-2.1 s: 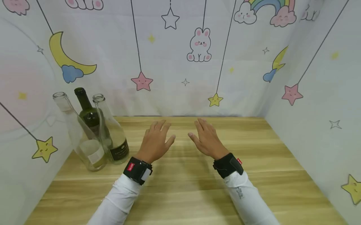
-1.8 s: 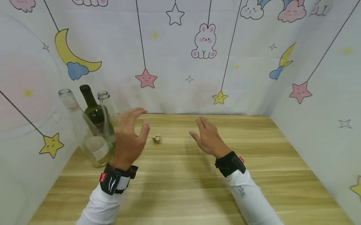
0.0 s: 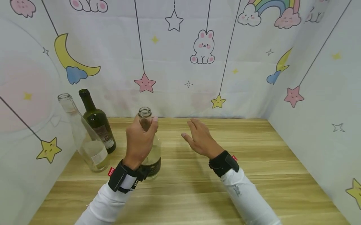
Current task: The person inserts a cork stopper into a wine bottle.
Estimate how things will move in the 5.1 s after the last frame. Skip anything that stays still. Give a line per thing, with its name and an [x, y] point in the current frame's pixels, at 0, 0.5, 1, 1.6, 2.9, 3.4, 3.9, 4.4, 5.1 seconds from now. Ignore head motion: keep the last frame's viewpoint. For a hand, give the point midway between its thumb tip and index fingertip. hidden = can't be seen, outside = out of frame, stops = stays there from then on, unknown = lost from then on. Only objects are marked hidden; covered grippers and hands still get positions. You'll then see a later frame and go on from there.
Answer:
clear wine bottle with black label: [149, 150] [174, 169] [182, 174] stops
cork stopper: [156, 144] [156, 144] [156, 144] [156, 144] [155, 143] [161, 142] [185, 131] [195, 128] [188, 133]
left hand: [153, 120] [182, 138] [192, 145] [191, 146] [148, 124] [151, 125] [159, 125] [163, 126] [167, 127]
right hand: [183, 127] [183, 128] [180, 132] [173, 135] [154, 141] [159, 140] [180, 130] [195, 125] [188, 129]

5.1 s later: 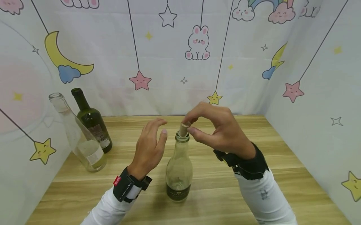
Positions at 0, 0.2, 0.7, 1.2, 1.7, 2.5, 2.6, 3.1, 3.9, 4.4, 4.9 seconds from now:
clear wine bottle with black label: [179, 171] [179, 171] [179, 171] [180, 170] [180, 171] [181, 173] [180, 173] [181, 173] [191, 167] [257, 137] [292, 133]
cork stopper: [183, 129] [183, 130] [182, 132] [183, 131] [183, 132] [183, 134] [184, 134] [183, 133] [199, 126] [277, 99] [324, 97]
left hand: [163, 125] [164, 125] [169, 129] [186, 146] [191, 158] [190, 160] [189, 160] [190, 161] [189, 156] [188, 150] [184, 148]
right hand: [184, 126] [183, 127] [182, 130] [174, 124] [180, 135] [177, 139] [177, 139] [170, 147] [182, 140] [252, 109] [295, 103]

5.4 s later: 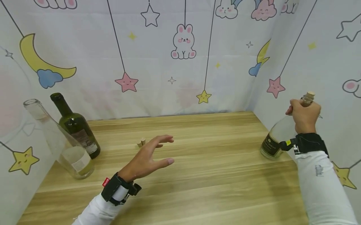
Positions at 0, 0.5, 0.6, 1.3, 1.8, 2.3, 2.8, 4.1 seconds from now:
clear wine bottle with white label: [65, 146] [65, 146] [65, 146] [65, 146] [65, 146] [65, 146] [61, 145] [115, 148]
left hand: [170, 147] [171, 148] [171, 148] [153, 142] [91, 123] [30, 119] [51, 119] [115, 129]
right hand: [285, 102] [285, 105] [284, 105] [280, 104] [242, 112] [217, 121] [201, 133] [191, 140]

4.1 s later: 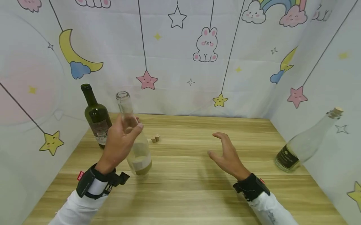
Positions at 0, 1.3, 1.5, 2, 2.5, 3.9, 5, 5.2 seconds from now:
clear wine bottle with white label: [136, 141] [186, 172] stops
cork stopper: [157, 137] [157, 137] [157, 137] [157, 137] hidden hidden [213, 122] [199, 124]
left hand: [137, 123] [195, 156] [196, 157] [185, 147] [164, 127] [156, 125] [171, 133] [173, 134]
right hand: [207, 142] [191, 145] [188, 145] [167, 137] [155, 133] [158, 134] [210, 118] [198, 120]

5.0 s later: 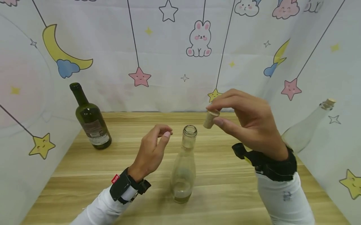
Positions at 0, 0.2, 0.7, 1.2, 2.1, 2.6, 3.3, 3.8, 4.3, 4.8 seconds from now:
clear wine bottle with white label: [184, 169] [184, 169] [184, 169] [184, 169] [185, 171] [186, 172] [186, 173] [186, 173] [199, 165] [287, 146]
cork stopper: [210, 119] [197, 121] [191, 124] [191, 127] [190, 127] [191, 129] [191, 129] [190, 127] [210, 118] [328, 100]
left hand: [167, 131] [169, 132] [171, 133] [176, 134] [194, 156] [192, 160] [191, 162] [194, 162] [191, 154] [180, 145]
right hand: [207, 116] [195, 118] [188, 123] [188, 125] [185, 133] [184, 134] [184, 135] [172, 146] [190, 137] [283, 114]

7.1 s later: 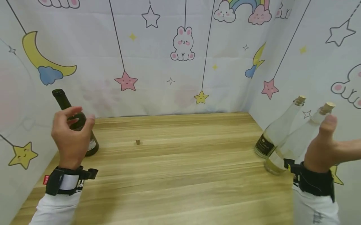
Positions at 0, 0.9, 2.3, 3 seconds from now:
dark green wine bottle: [77, 124] [76, 125] [138, 151] [167, 168]
left hand: [86, 111] [71, 109] [141, 134] [176, 154]
right hand: [347, 116] [260, 115] [226, 125] [213, 129]

